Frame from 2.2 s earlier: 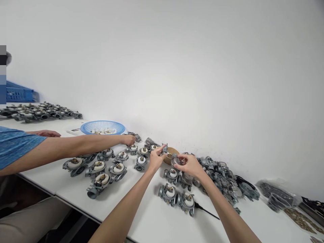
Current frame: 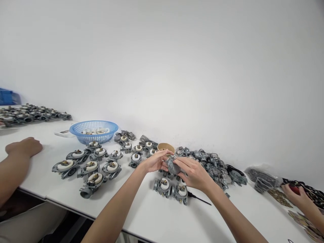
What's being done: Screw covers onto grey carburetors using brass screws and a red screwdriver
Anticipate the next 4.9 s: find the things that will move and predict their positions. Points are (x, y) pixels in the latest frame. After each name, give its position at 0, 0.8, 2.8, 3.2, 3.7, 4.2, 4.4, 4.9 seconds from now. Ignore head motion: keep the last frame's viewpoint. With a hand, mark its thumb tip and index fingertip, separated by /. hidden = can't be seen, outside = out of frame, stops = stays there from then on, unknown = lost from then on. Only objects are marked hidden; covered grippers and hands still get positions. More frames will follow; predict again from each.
blue-grey metal carburetor cover: (173, 166) (183, 185) (182, 190) stops
grey metal carburetor cover: hidden hidden (153, 131) (185, 161) (170, 171) (165, 178) (165, 182) (165, 184)
left hand: (169, 149)/(173, 154) (162, 144)/(164, 152) (159, 130)/(152, 126) (186, 152)/(181, 153) (165, 159)/(165, 165) (162, 193)/(158, 176) (161, 194)/(159, 178) (157, 191)/(158, 181)
right hand: (180, 170)/(172, 163) (183, 192)/(182, 180) (196, 176)/(194, 171) (190, 176)/(192, 167) (175, 178)/(172, 172) (164, 185)/(166, 181) (163, 188)/(165, 181) (161, 150)/(162, 149)

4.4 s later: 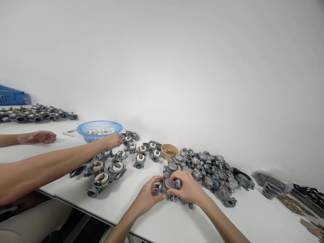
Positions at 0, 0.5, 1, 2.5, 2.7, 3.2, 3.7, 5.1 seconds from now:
small brass screw: hidden hidden hidden (167, 170) (173, 174) (172, 179) (175, 185) hidden
left hand: (166, 196)/(164, 180) (161, 192)/(162, 182) (161, 188)/(161, 180) (162, 182)/(162, 179) (163, 184)/(163, 183) (161, 188)/(167, 182) (160, 186)/(166, 183) (167, 197)/(171, 182)
right hand: (168, 190)/(170, 183) (165, 151)/(166, 150) (166, 155)/(167, 154) (169, 172)/(167, 175) (177, 173)/(173, 178) (176, 178)/(172, 183) (178, 186)/(179, 184) (185, 169)/(193, 174)

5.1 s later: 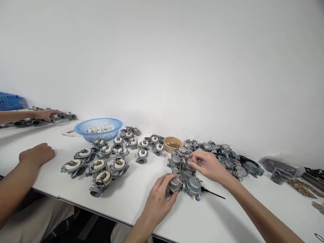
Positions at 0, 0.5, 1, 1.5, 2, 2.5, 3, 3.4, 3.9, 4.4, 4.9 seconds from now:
red-handled screwdriver: (204, 190) (204, 184) (213, 179) (205, 154) (189, 152) (187, 153) (185, 156) (187, 161) (190, 162) stops
right hand: (190, 162)/(199, 166) (204, 188)/(197, 184) (214, 179)/(203, 172) (207, 158)/(206, 139) (189, 156)/(187, 140) (186, 156)/(184, 140) (186, 161)/(182, 144) (189, 167)/(184, 153) (191, 168)/(185, 156) (190, 167)/(186, 155) (189, 169)/(185, 157)

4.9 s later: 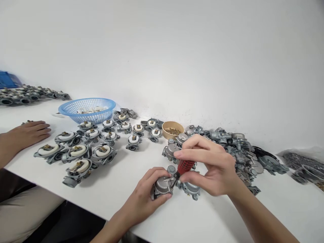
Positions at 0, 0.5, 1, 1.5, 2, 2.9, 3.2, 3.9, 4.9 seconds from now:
grey metal carburetor cover: (163, 184) (163, 184) (163, 185) (163, 185) (163, 185) (160, 177) (159, 174) (162, 175) (163, 176)
grey carburetor body with white float: (162, 190) (162, 190) (162, 190) (162, 190) (162, 190) (159, 184) (157, 182) (158, 184) (159, 185)
red-handled screwdriver: (182, 170) (181, 169) (182, 172) (179, 170) (180, 172) (184, 163) (192, 159) (181, 166) (180, 162)
left hand: (168, 194)/(171, 176) (168, 194)/(170, 175) (169, 194)/(170, 176) (168, 194)/(171, 175) (168, 194)/(170, 175) (165, 185)/(166, 170) (164, 183)/(161, 167) (165, 186)/(160, 172) (164, 187)/(161, 173)
right hand: (181, 176)/(174, 157) (183, 173)/(173, 152) (179, 183)/(175, 161) (183, 174)/(171, 160) (184, 173)/(173, 164) (187, 167)/(182, 153) (195, 162)/(199, 144) (181, 172)/(180, 147) (178, 166)/(177, 139)

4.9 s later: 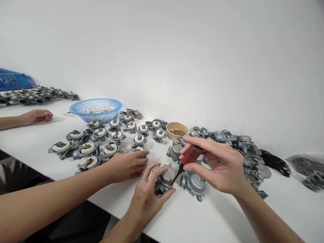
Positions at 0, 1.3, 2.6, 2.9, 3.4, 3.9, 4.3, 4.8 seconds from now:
left hand: (168, 186)/(166, 172) (167, 192)/(161, 180) (170, 191)/(171, 173) stops
right hand: (184, 165)/(184, 139) (187, 166)/(185, 149) (188, 162)/(183, 146) (191, 162)/(182, 149) (190, 166)/(183, 151) (184, 164)/(184, 147) (184, 167)/(183, 149) (189, 164)/(182, 151)

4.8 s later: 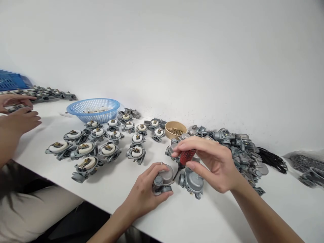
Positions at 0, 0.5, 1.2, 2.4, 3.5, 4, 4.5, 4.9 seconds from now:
grey metal carburetor cover: (166, 175) (165, 176) (164, 176) (168, 167) (167, 164) stops
grey carburetor body with white float: (164, 186) (163, 186) (162, 186) (163, 174) (165, 172) stops
red-handled screwdriver: (184, 161) (184, 162) (225, 151) (254, 140) (207, 174) stops
left hand: (168, 190)/(169, 172) (167, 191)/(169, 171) (162, 189)/(162, 166) (170, 177)/(169, 166) (167, 174)/(161, 160) (181, 127)/(178, 125) (182, 130)/(180, 127) (177, 131)/(176, 129)
right hand: (186, 162)/(179, 149) (182, 165)/(179, 150) (231, 135)/(223, 108) (250, 132)/(230, 123) (214, 178)/(209, 178) (213, 178)/(208, 175) stops

